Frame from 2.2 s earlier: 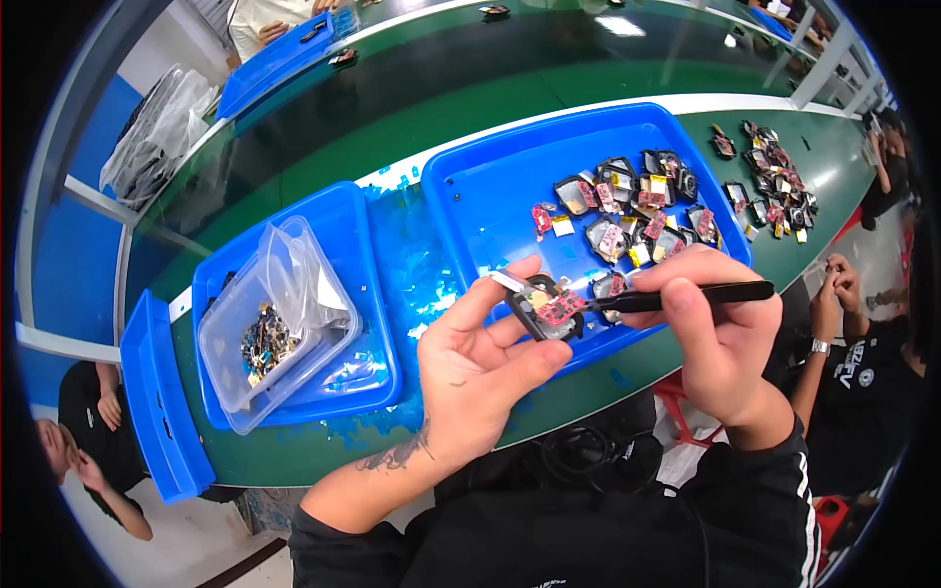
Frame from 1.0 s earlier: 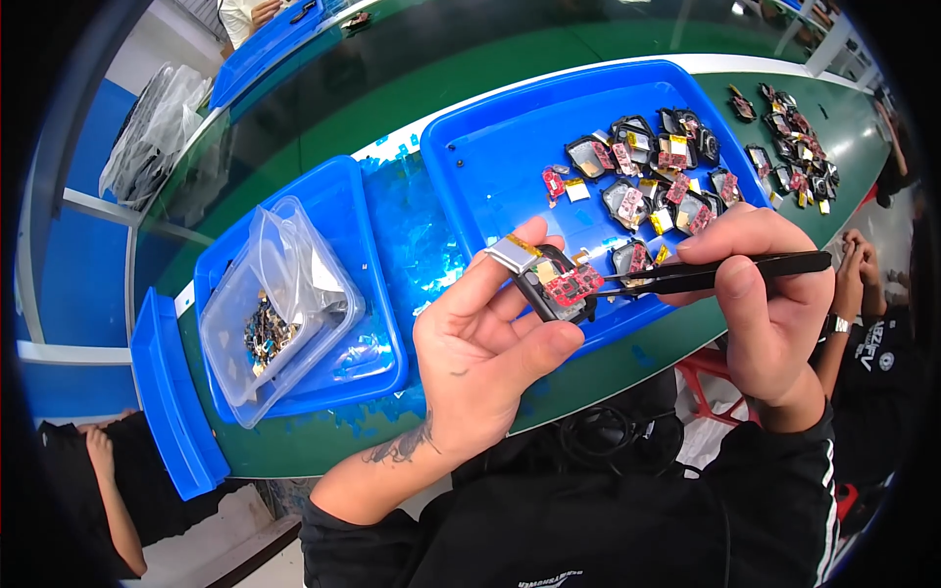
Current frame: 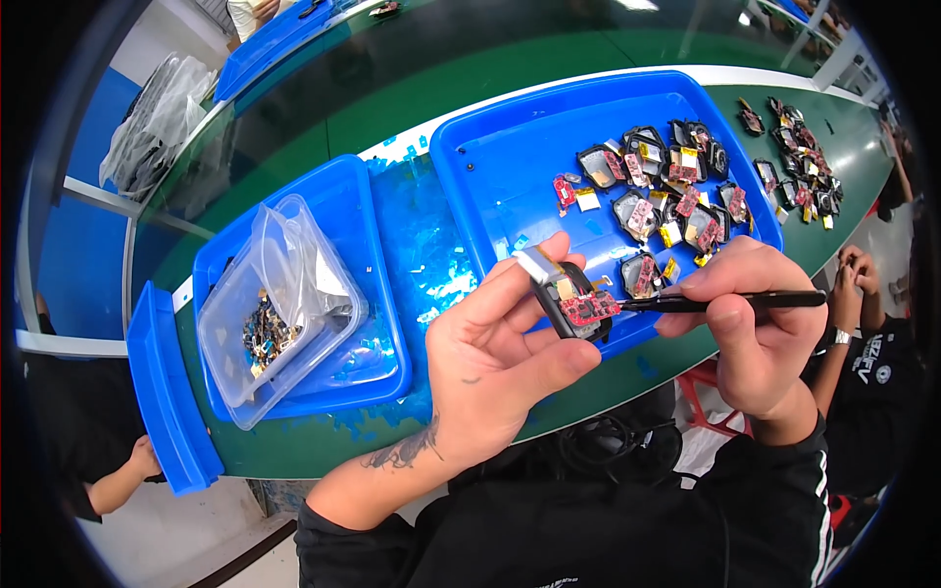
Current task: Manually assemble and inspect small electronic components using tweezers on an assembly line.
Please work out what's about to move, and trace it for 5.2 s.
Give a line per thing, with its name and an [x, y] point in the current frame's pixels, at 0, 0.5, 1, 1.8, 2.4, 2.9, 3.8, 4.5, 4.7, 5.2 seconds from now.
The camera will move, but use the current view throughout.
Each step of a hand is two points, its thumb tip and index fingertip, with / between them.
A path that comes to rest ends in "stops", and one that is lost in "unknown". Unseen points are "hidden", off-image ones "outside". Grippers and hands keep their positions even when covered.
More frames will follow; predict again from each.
black tweezers: [718, 303] [711, 308] [714, 311] [714, 326] [709, 335] [704, 342] [699, 334] stops
black watch case with red circuit board and battery: [570, 297] [566, 297] [561, 296] [573, 296] [565, 301] [562, 298] [563, 303] [556, 300] [553, 299] [547, 291]
right hand: [700, 306]/[693, 283] [687, 315]/[684, 292] [699, 328]/[692, 291] [695, 337]/[695, 303] [667, 353]/[682, 319] [665, 383]/[674, 324] [687, 366]/[683, 316] [701, 325]/[687, 299] [700, 326]/[687, 301] [692, 327]/[690, 303]

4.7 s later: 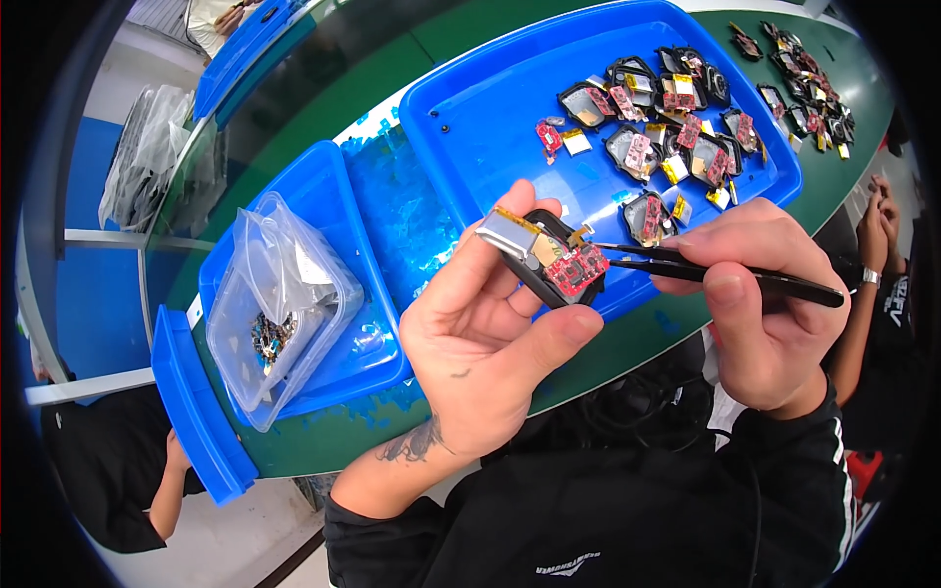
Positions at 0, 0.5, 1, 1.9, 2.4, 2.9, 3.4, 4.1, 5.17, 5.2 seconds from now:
black tweezers: [716, 273] [718, 280] [793, 243] [684, 216] [675, 223] [581, 31] outside [583, 74] [637, 34] [660, 23]
black watch case with red circuit board and battery: [551, 256] [553, 256] [526, 227] [543, 237] [528, 247] [505, 98] outside outside stops
black watch case with red circuit board and battery: [587, 103] [587, 103] [587, 103] [587, 103] [587, 103] [587, 103] [587, 103] [594, 112] [608, 153] [605, 147]
left hand: [588, 324]/[513, 188] [580, 312]/[508, 178] [543, 263]/[505, 160] [567, 269]/[536, 178] [565, 266]/[533, 177] [519, 294]/[419, 199] unknown
right hand: [716, 274]/[698, 245] [706, 276]/[701, 247] [841, 208]/[786, 213] [594, 255]/[619, 226] [600, 272]/[610, 225] [543, 89]/[562, 80] [523, 9]/[536, 3] [594, 110]/[583, 85] [601, 64]/[607, 89] [625, 56]/[628, 77]

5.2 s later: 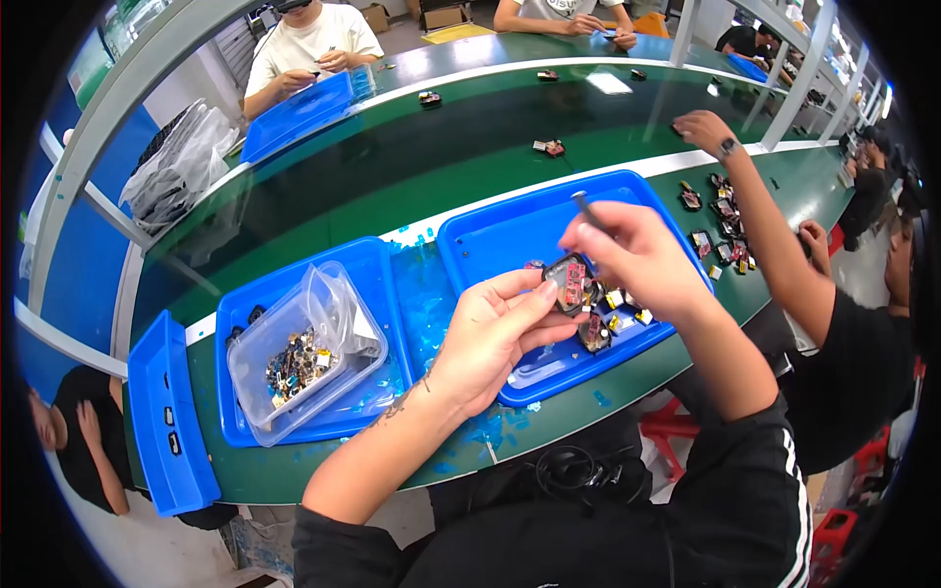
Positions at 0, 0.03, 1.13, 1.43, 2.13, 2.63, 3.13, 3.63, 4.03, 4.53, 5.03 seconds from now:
black tweezers: [595, 218] [609, 211] [619, 262] [592, 250] [619, 268] [634, 267] [588, 270] [607, 315] [464, 267] [485, 321] hidden
black watch case with red circuit board and battery: [568, 284] [567, 281] [566, 290] [553, 296] [578, 316] [567, 321] [448, 323] [248, 329] [261, 352] [288, 371] [256, 337]
left hand: [550, 281]/[573, 289] [549, 280]/[569, 282] [555, 284]/[564, 261] [521, 291]/[517, 271] [579, 316]/[577, 301] [565, 317]/[567, 303] [463, 323]/[466, 312] [251, 354]/[252, 337] [259, 366]/[259, 352] [286, 375]/[286, 360] [272, 366]/[271, 351]
right hand: [573, 236]/[574, 247] [586, 232]/[586, 242] [576, 281]/[570, 257] [543, 292]/[539, 276] [598, 293]/[594, 281] [609, 282]/[608, 273] [563, 286]/[568, 283] [579, 329]/[574, 317] [488, 279]/[486, 263] [328, 363]/[328, 340] [314, 300]/[305, 285]

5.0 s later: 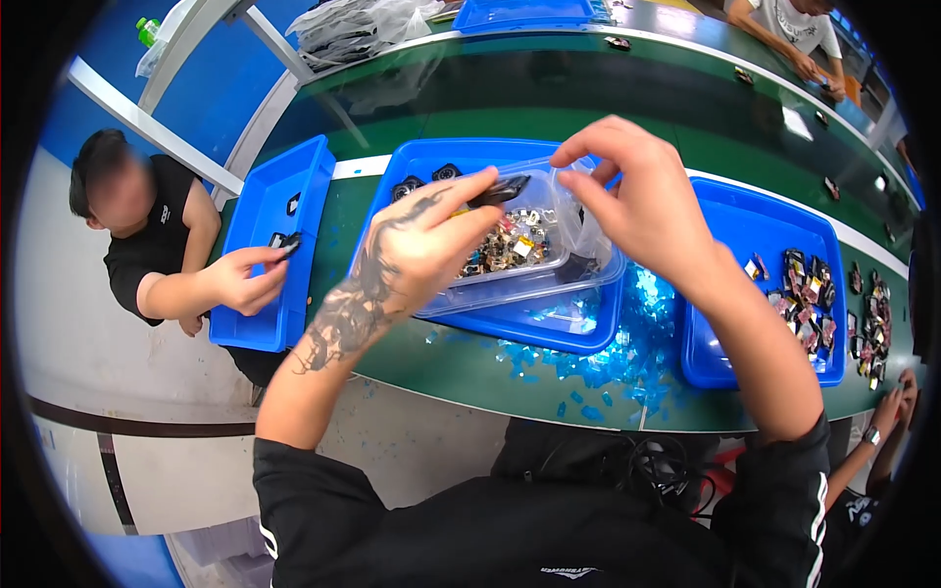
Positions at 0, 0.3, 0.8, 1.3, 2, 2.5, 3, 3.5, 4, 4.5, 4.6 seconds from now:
black watch case with red circuit board and battery: [500, 191] [471, 212] [457, 182] [547, 198] [487, 201] [546, 226] [695, 269] [728, 285] [736, 327] [734, 338] [735, 340]
left hand: [479, 233]/[491, 215] [433, 235]/[447, 214] [453, 202]/[454, 181] [510, 200]/[533, 194] [444, 199]/[472, 191] [517, 220]/[535, 222] [689, 278]/[695, 267] [724, 307]/[731, 290] [731, 333]/[744, 315] [733, 347]/[742, 335] [732, 348]/[743, 337]
right hand: [570, 185]/[564, 165] [595, 210]/[576, 192] [592, 234]/[574, 202] [576, 216]/[561, 190] [551, 214]/[552, 207] [587, 184]/[581, 173] [722, 274]/[715, 256] [753, 288]/[753, 284] [753, 338]/[762, 315] [744, 343]/[756, 325] [741, 346]/[754, 327]

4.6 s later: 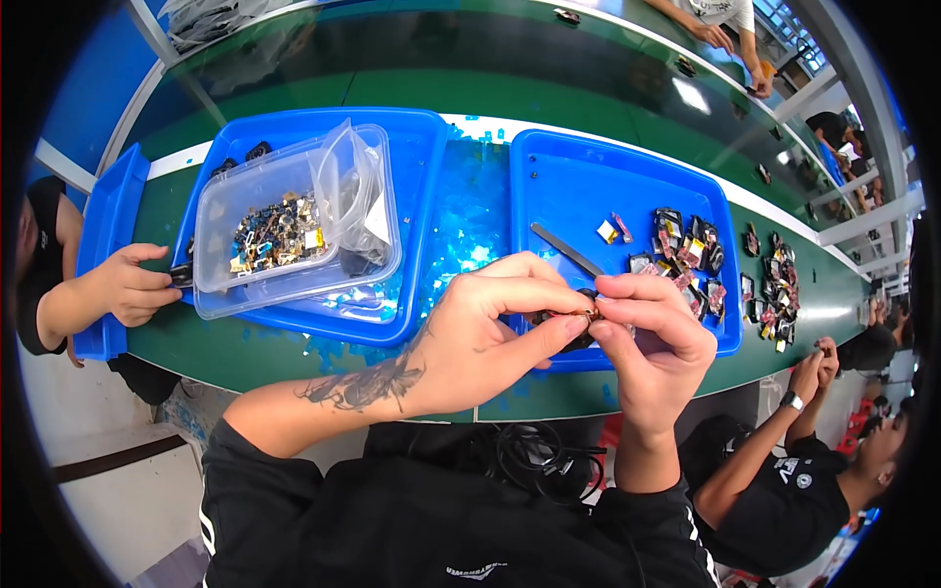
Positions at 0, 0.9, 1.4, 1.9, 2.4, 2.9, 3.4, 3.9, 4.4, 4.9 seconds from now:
black tweezers: [570, 253] [570, 253] [570, 253] [570, 253] [570, 253] [570, 253] [570, 253] [570, 253] [585, 260] [648, 292]
black watch case with red circuit board and battery: [576, 318] [576, 332] [585, 336] [573, 340] [573, 343] [575, 328] [570, 291] [520, 304] [553, 278] [553, 269]
left hand: [572, 328]/[589, 313] [569, 338]/[584, 322] [567, 353]/[586, 339] [559, 370]/[594, 358] [554, 373]/[587, 360] [560, 323]/[579, 317] [552, 301]/[566, 294] [509, 318]/[512, 306] [533, 274]/[550, 271] [526, 277]/[543, 272]
right hand: [588, 324]/[602, 301] [591, 333]/[599, 313] [595, 348]/[603, 326] [604, 380]/[605, 345] [601, 375]/[602, 345] [585, 351]/[595, 302] [592, 305]/[587, 270] [543, 311]/[545, 304] [609, 284]/[612, 256] [620, 328]/[632, 299]

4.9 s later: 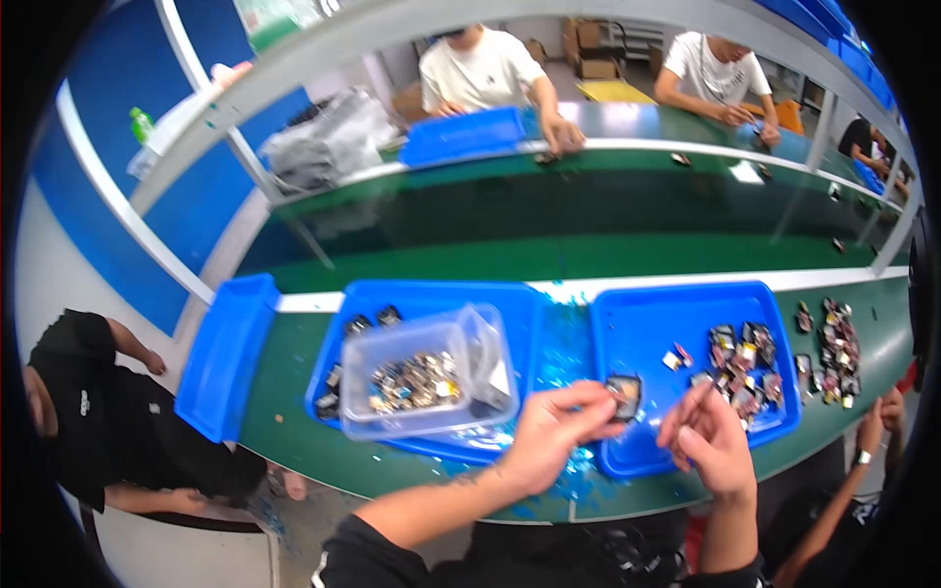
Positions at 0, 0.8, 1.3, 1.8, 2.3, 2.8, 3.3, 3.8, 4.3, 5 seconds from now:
black tweezers: [691, 400] [649, 378] [709, 452] [686, 470] [704, 386] [704, 401] [699, 397] [698, 393] [699, 392] [699, 408]
black watch case with red circuit board and battery: [622, 397] [605, 413] [616, 410] [628, 424] [628, 401] [629, 409] [626, 404] [629, 409] [627, 411] [629, 419]
left hand: [603, 406]/[615, 401] [599, 431]/[603, 432] [611, 414]/[622, 412] [624, 427]/[634, 422] [627, 429]/[623, 371] [627, 435]/[629, 379] [625, 427]/[627, 375] [623, 426]/[632, 384] [616, 415]/[635, 400] [618, 432]/[636, 390]
right hand: [676, 431]/[684, 407] [629, 411]/[617, 409] [673, 445]/[682, 412] [658, 453]/[655, 436] [682, 386]/[676, 379] [686, 401]/[680, 389] [688, 397]/[678, 388] [696, 386]/[681, 385] [698, 384]/[681, 383] [689, 413]/[683, 403]

